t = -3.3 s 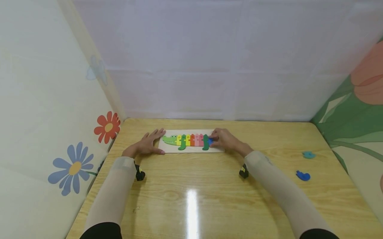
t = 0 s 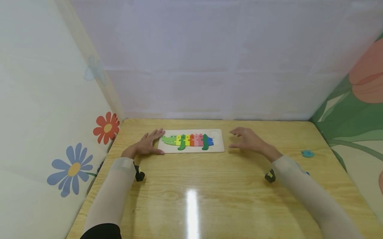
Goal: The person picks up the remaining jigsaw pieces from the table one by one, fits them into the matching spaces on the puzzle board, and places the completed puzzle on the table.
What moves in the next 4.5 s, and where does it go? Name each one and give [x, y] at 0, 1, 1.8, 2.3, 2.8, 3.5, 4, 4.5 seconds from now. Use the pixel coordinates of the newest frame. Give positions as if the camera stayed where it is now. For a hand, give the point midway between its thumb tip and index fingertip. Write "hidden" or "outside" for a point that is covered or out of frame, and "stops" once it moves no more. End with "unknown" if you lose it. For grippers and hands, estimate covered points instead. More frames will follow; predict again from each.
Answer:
right hand: [223, 140] [239, 141] [254, 141] [262, 143] [271, 145] [283, 148] [288, 150] [294, 151]

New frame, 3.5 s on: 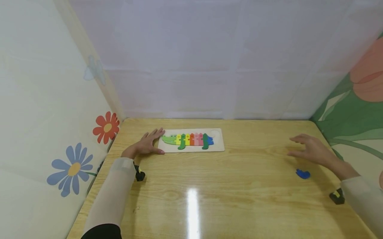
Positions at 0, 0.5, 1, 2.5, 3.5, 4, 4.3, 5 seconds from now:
right hand: [283, 147] [288, 149] [294, 150] [300, 153] [300, 152] [299, 152] [297, 152] [295, 149]

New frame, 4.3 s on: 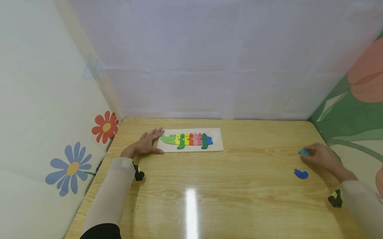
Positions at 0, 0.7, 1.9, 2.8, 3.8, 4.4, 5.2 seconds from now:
teal puzzle piece: [304, 153] [301, 149] [288, 140] [277, 139] [265, 136] [257, 134] [245, 134]
right hand: [296, 152] [293, 149] [279, 141] [268, 139] [257, 137] [249, 136] [238, 135]

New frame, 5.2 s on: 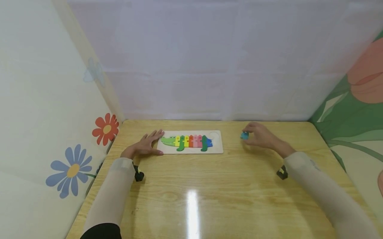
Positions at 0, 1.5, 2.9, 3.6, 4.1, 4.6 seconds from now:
teal puzzle piece: [245, 136] [228, 139] [217, 140] stops
right hand: [238, 137] [220, 140] [210, 141] stops

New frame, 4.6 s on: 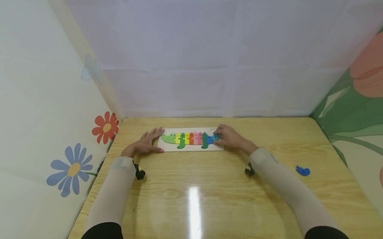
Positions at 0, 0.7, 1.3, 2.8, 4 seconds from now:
right hand: [208, 139] [208, 139] [207, 138] [222, 139] [238, 144]

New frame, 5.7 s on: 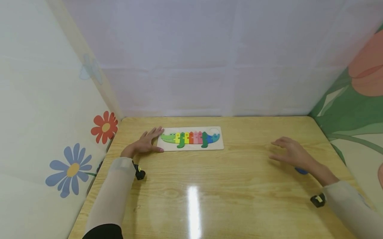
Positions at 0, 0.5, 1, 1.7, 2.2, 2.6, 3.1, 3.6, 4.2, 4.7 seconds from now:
blue curved tail puzzle piece: [301, 171] [301, 171] [301, 171] [301, 171] [301, 171] [302, 169] [300, 167] [294, 162] [291, 159] [291, 158]
right hand: [265, 151] [273, 154] [279, 159] [287, 165] [293, 167] [294, 169] [292, 168] [286, 162] [284, 159] [284, 159]

